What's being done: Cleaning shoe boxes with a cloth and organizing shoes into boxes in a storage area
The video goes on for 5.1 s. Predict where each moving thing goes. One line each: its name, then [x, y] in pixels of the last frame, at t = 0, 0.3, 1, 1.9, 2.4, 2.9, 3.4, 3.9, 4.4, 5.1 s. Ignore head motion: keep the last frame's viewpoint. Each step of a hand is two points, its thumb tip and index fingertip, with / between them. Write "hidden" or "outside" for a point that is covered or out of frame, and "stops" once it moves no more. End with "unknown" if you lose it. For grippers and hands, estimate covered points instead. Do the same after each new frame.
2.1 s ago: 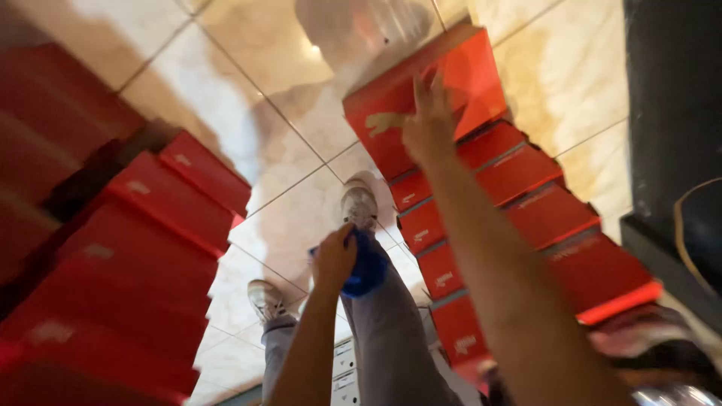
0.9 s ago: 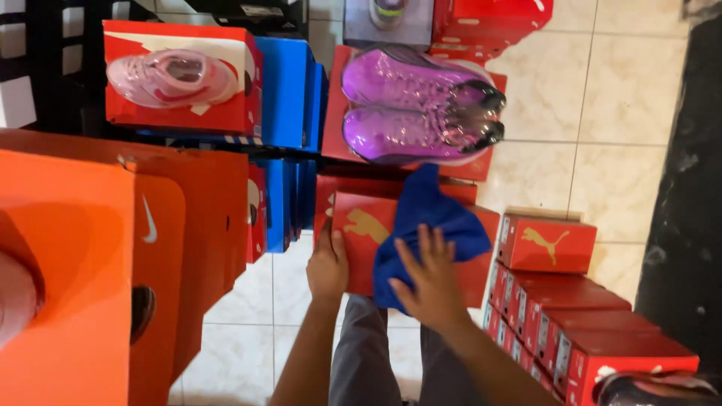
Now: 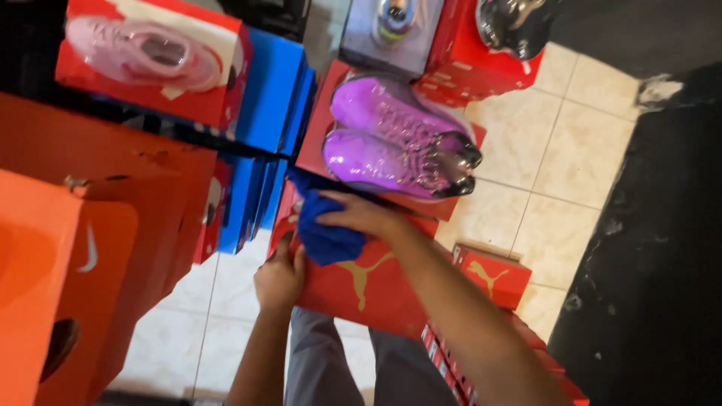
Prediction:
blue cloth: [327, 226] [409, 247] [421, 257] [375, 256] [378, 277] [330, 275] [291, 269] [347, 270] [414, 268] [420, 259]
red Puma shoe box with gold logo: [363, 274] [355, 268] [358, 268] [361, 266] [365, 283] [353, 287] [344, 283] [347, 281] stops
left hand: [302, 250]/[290, 236] [300, 245]/[288, 236] [301, 247]/[290, 238] [294, 247]/[288, 237] [300, 258]/[297, 237] [277, 273]/[277, 248] [273, 271]/[266, 248] [275, 274]/[268, 249] [302, 273]/[273, 248] [303, 270]/[275, 248]
right hand: [314, 228]/[311, 200] [397, 245]/[398, 225] [413, 256]/[410, 236] [352, 270]/[359, 227] [357, 310]/[362, 272] [323, 328]/[316, 289] [274, 316]/[270, 275] [308, 306]/[317, 264] [415, 267]/[446, 250] [426, 257]/[439, 244]

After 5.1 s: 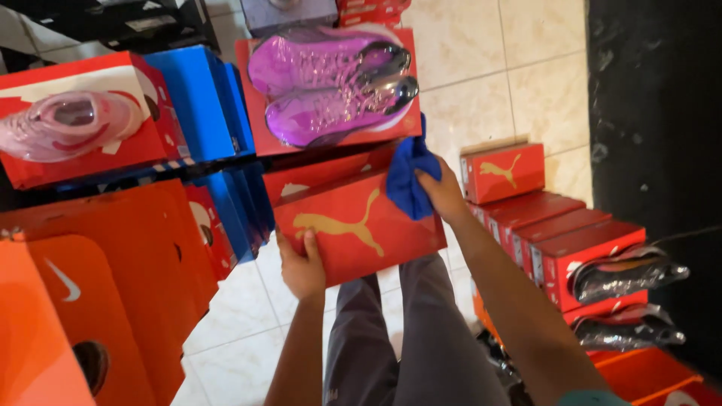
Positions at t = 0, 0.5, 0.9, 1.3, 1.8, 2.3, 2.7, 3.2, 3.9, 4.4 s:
blue cloth: [411, 176] [371, 253] [419, 241] [344, 267] [390, 247] [341, 347] [316, 326] [261, 213] [265, 199] [246, 308]
red Puma shoe box with gold logo: [359, 223] [349, 221] [360, 219] [365, 213] [360, 222] [355, 226] [355, 226] [357, 218] [356, 218] [361, 243]
left hand: [309, 233]/[277, 226] [299, 234]/[268, 232] [313, 231]/[284, 228] [313, 229]/[280, 225] [311, 239]/[282, 231] [272, 271]/[243, 257] [326, 345]/[299, 321] [261, 213]/[242, 203] [265, 198]/[241, 192] [248, 327]/[255, 324]
right hand: [414, 171]/[422, 155] [383, 257]/[393, 255] [429, 234]/[428, 230] [352, 260]/[355, 250] [411, 248]/[397, 229] [352, 344]/[353, 317] [355, 320]/[348, 295] [382, 243]/[427, 187] [384, 240]/[433, 188] [458, 262]/[457, 230]

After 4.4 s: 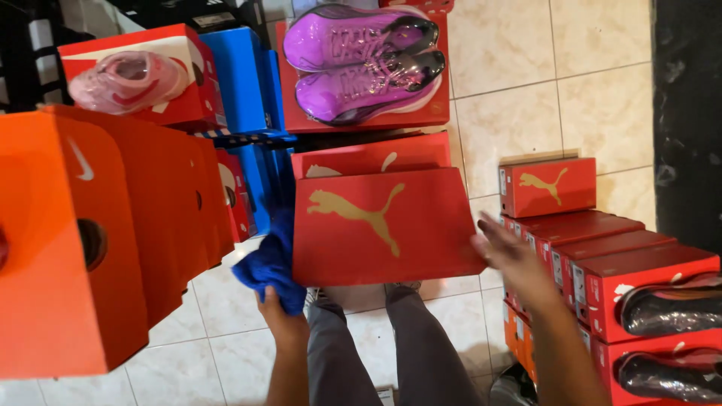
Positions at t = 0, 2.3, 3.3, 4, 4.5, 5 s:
blue cloth: [271, 268] [457, 124] [355, 96] [345, 161] [342, 330] [336, 286]
red Puma shoe box with gold logo: [386, 226] [387, 188] [397, 188] [407, 184] [391, 220] [386, 228]
left hand: [270, 286]/[277, 285] [489, 157]/[478, 136] [412, 124]/[393, 98] [373, 198]/[367, 177] [341, 315]/[329, 318] [333, 254]/[313, 239]
right hand: [480, 241]/[483, 213] [496, 166]/[494, 144] [498, 159]/[506, 141] [500, 165]/[515, 141] [459, 220]/[472, 196] [453, 245]/[466, 214]

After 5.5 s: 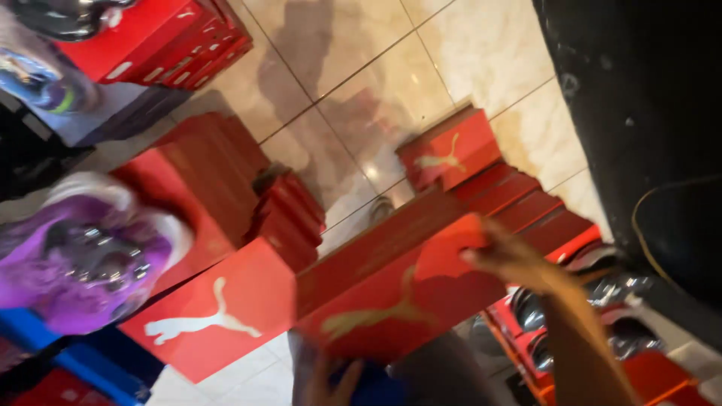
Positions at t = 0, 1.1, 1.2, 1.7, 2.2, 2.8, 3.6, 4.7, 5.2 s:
blue cloth: [372, 385] [461, 206] [461, 208] [448, 213] [376, 275] [235, 269] [259, 280] outside outside
red Puma shoe box with gold logo: [395, 288] [494, 149] [494, 150] [482, 145] stops
left hand: [354, 369]/[327, 335] [453, 181]/[450, 187] [455, 182]/[449, 188] [433, 197]/[435, 204] [342, 293]/[349, 272] [187, 315]/[158, 317] [205, 354]/[191, 343] outside outside
right hand: [467, 258]/[452, 225] [529, 130]/[539, 111] [530, 131]/[541, 112] [474, 150]/[482, 132] [402, 286]/[407, 257] [241, 316]/[223, 280] [259, 283]/[242, 261] outside outside

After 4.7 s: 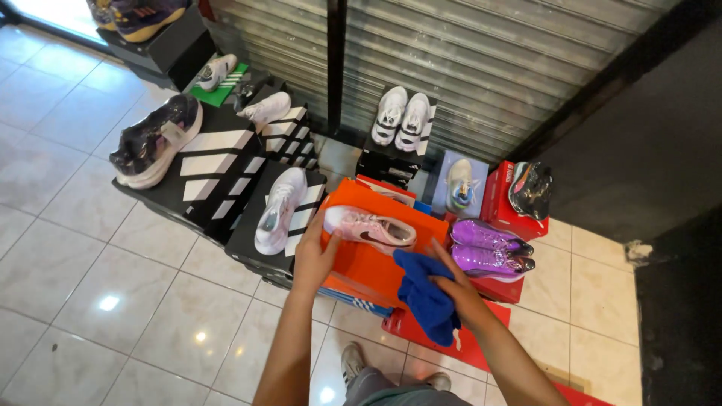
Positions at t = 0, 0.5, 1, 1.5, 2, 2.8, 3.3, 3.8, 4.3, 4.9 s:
blue cloth: [428, 294] [427, 293] [373, 275] [312, 273] [326, 243] [339, 196] [357, 184] [396, 204] [379, 196] [431, 231]
orange Nike shoe box: [379, 248] [379, 248] [379, 248] [379, 248] [379, 248] [379, 248] [379, 248] [379, 248] [379, 248] [375, 224]
pink Nike sneaker with dark swoosh: [369, 228] [377, 242] [329, 228] [278, 216] [270, 220] [276, 226] stops
left hand: [340, 231]/[325, 212] [361, 268]/[349, 226] [323, 256]/[295, 224] [278, 240]/[254, 224] [278, 236]/[248, 230] [310, 206]/[311, 200] [322, 207]/[311, 198] [321, 204]/[316, 202] [323, 204]/[324, 199] [329, 201]/[323, 197]
right hand: [430, 280]/[432, 240] [428, 280]/[424, 243] [372, 271]/[372, 224] [319, 266]/[313, 244] [338, 241]/[341, 219] [327, 229]/[323, 201] [343, 183]/[349, 174] [376, 223]/[376, 190] [361, 219]/[359, 186] [422, 238]/[444, 226]

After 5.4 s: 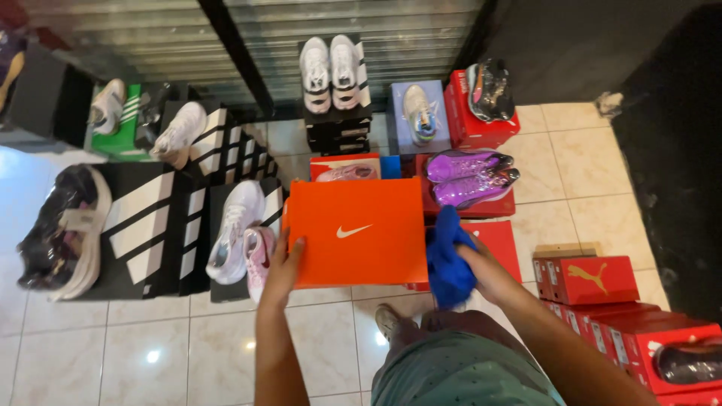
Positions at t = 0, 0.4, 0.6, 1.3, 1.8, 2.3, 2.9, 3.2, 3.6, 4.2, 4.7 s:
blue cloth: [449, 257] [470, 254] [558, 269] [673, 292] [688, 274] [635, 285] [636, 281] [651, 283] [643, 276] [645, 288] [637, 279]
orange Nike shoe box: [357, 232] [395, 240] [479, 250] [629, 265] [635, 268] [615, 272] [622, 259] [620, 262] [623, 256] [627, 263] [650, 245]
left hand: [300, 243]/[290, 231] [334, 255]/[331, 235] [429, 262]/[409, 235] [603, 264]/[589, 252] [596, 279]/[573, 269] [585, 288]/[560, 278] [590, 277]/[571, 264] [588, 277]/[572, 271] [586, 279]/[572, 271] [588, 290]/[574, 280] [557, 312]/[549, 308]
right hand: [459, 252]/[445, 234] [481, 253]/[469, 241] [566, 269]/[551, 251] [681, 291]/[671, 283] [689, 271]/[692, 266] [632, 277]/[635, 273] [631, 275]/[633, 269] [656, 275]/[676, 274] [645, 277]/[644, 271] [646, 287]/[649, 279] [643, 287]/[641, 276]

